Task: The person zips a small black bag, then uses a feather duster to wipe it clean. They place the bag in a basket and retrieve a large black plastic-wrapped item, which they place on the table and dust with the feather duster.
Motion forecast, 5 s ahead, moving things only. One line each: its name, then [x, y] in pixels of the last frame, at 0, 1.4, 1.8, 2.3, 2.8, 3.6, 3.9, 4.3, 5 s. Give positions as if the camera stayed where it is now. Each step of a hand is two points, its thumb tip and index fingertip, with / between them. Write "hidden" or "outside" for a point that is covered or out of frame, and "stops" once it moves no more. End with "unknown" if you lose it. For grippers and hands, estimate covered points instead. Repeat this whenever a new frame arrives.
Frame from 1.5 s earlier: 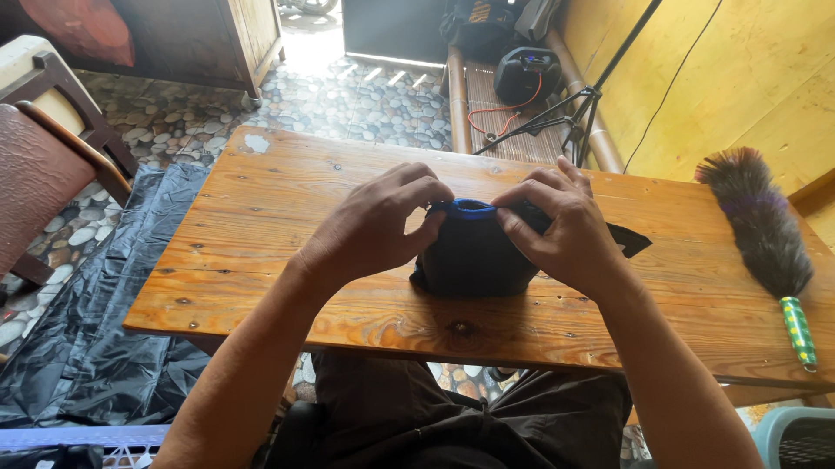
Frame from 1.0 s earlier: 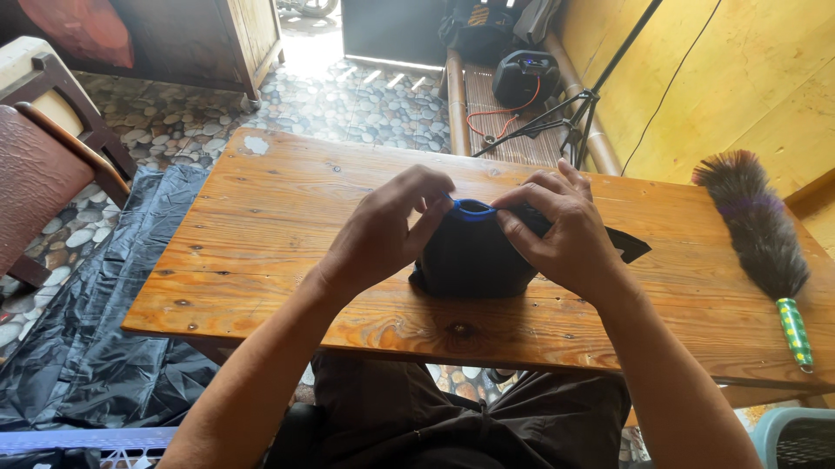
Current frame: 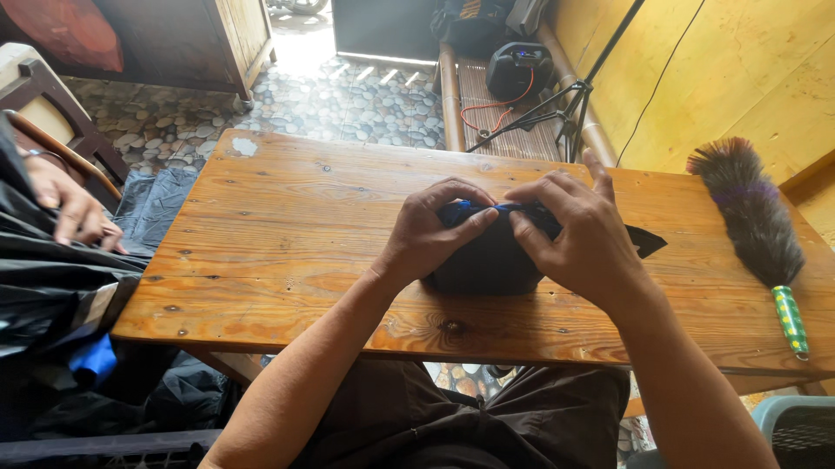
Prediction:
left hand: [500, 223]/[494, 209] [488, 227]/[487, 217] [489, 232]/[482, 215] [485, 228]/[490, 200] [462, 201]/[474, 183] [516, 247]/[511, 227] [527, 245]/[514, 236] stops
right hand: [512, 226]/[507, 206] [447, 235]/[464, 220] [470, 211]/[469, 200] [479, 207]/[470, 195] [507, 203]/[504, 189] [545, 241]/[536, 222] [553, 247]/[549, 225] [549, 249]/[538, 227] [556, 249]/[555, 231]

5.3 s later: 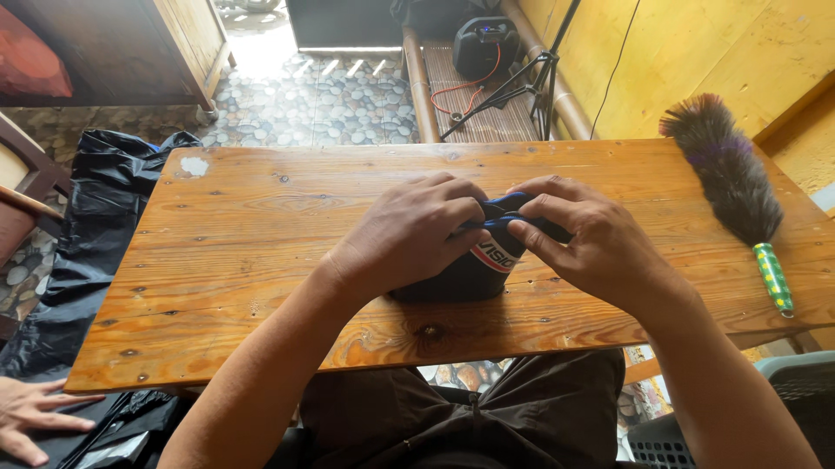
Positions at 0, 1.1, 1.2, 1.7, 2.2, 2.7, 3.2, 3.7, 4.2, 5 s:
left hand: [489, 243]/[474, 234] [491, 252]/[472, 242] [491, 251]/[477, 239] [495, 248]/[469, 245] [494, 251]/[471, 248] [487, 251]/[480, 227] [490, 257]/[495, 235] [488, 252]/[479, 245] [490, 250]/[479, 246] [489, 256]/[494, 234]
right hand: [516, 239]/[511, 227] [520, 256]/[529, 231] [521, 258]/[524, 223] [512, 245]/[510, 234] [511, 247]/[504, 225] [511, 239]/[509, 233] [513, 243]/[504, 229] [515, 250]/[512, 232] [510, 252]/[511, 240] [509, 247]/[513, 236]

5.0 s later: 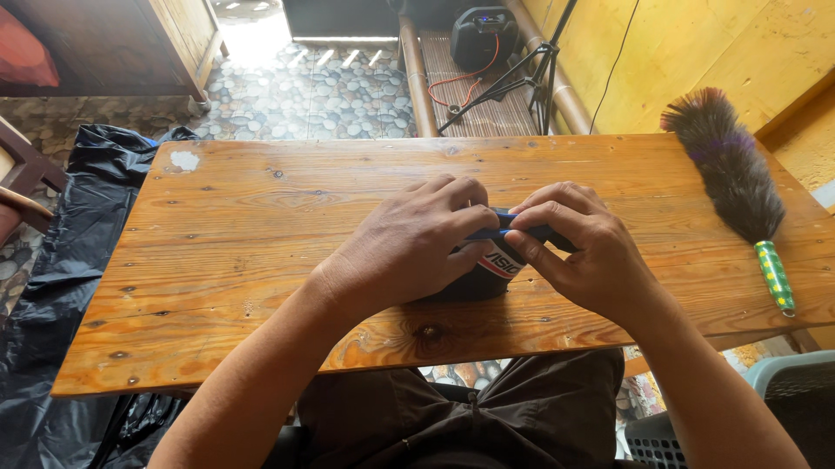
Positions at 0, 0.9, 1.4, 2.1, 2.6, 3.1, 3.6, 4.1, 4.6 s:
left hand: [490, 257]/[496, 235] [481, 244]/[478, 227] [451, 239]/[462, 229] [428, 238]/[455, 230] [480, 252]/[484, 228] [482, 247]/[473, 240] [484, 242]/[470, 241] [483, 245]/[456, 234] [478, 241]/[452, 232]
right hand: [511, 247]/[515, 237] [503, 245]/[505, 229] [503, 249]/[502, 228] [504, 247]/[488, 233] [505, 245]/[494, 228] [504, 252]/[502, 236] [497, 242]/[491, 225] [495, 241]/[493, 229] [459, 249]/[457, 227]

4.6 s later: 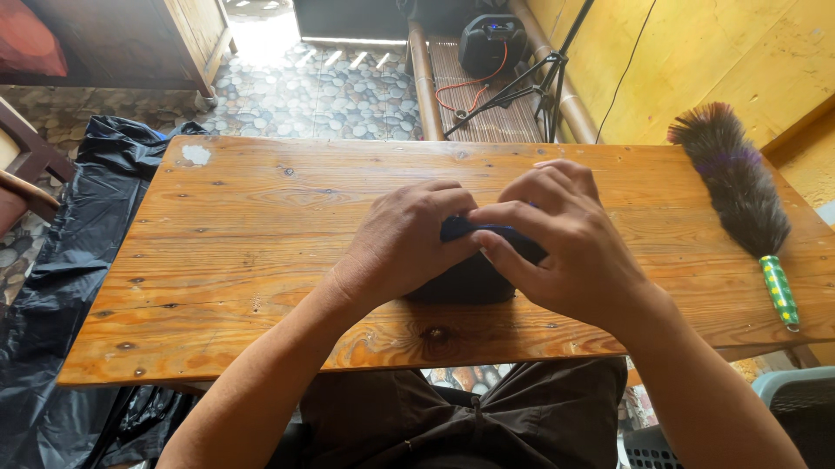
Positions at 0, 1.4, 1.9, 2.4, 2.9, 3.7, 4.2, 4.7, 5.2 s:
left hand: [494, 244]/[467, 235] [479, 248]/[455, 236] [488, 257]/[467, 236] [493, 256]/[466, 239] [493, 255]/[462, 239] [500, 258]/[492, 236] [499, 264]/[478, 254] [497, 261]/[482, 235] [486, 252]/[482, 242]
right hand: [476, 252]/[475, 230] [482, 246]/[478, 226] [478, 228]/[483, 221] [504, 257]/[508, 241] [507, 255]/[512, 227] [507, 255]/[508, 248] [509, 252]/[506, 230] [509, 250]/[512, 239] [503, 251]/[506, 228]

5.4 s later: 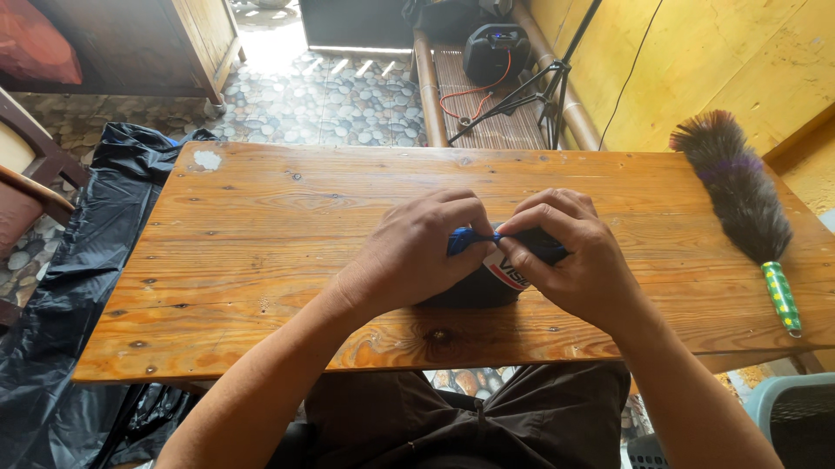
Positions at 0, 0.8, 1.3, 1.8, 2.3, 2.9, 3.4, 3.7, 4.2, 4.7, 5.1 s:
left hand: [486, 257]/[485, 245] [445, 241]/[451, 244] [455, 243]/[465, 237] [496, 240]/[494, 242] [493, 227]/[502, 230] [498, 235]/[505, 237] [486, 237]/[506, 234] [498, 243]/[506, 224] [500, 243]/[518, 205] [510, 251]/[506, 242] [509, 251]/[505, 244]
right hand: [505, 252]/[505, 240] [505, 250]/[510, 239] [505, 249]/[509, 239] [513, 253]/[514, 231] [516, 251]/[523, 218] [514, 251]/[524, 233] [517, 257]/[522, 249] [515, 255]/[520, 244] [523, 250]/[532, 221] [541, 256]/[558, 229] [539, 258]/[542, 233]

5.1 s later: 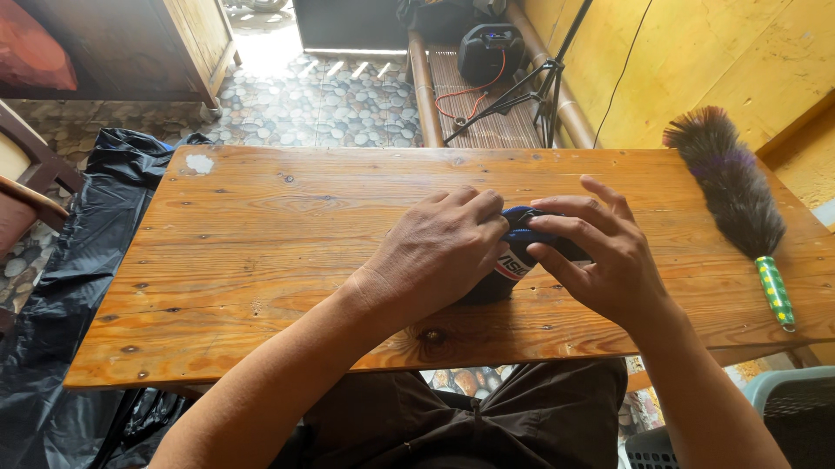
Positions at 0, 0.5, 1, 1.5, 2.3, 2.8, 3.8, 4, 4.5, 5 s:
left hand: [497, 251]/[493, 244] [517, 264]/[515, 231] [518, 260]/[513, 240] [515, 256]/[508, 245] [513, 249]/[502, 232] [516, 252]/[506, 219] [496, 257]/[496, 210] [469, 237]/[482, 219] [452, 233]/[461, 236] [464, 245]/[479, 238]
right hand: [527, 257]/[529, 232] [529, 251]/[528, 243] [529, 254]/[528, 246] [532, 252]/[534, 220] [533, 242]/[534, 228] [526, 243]/[525, 230] stops

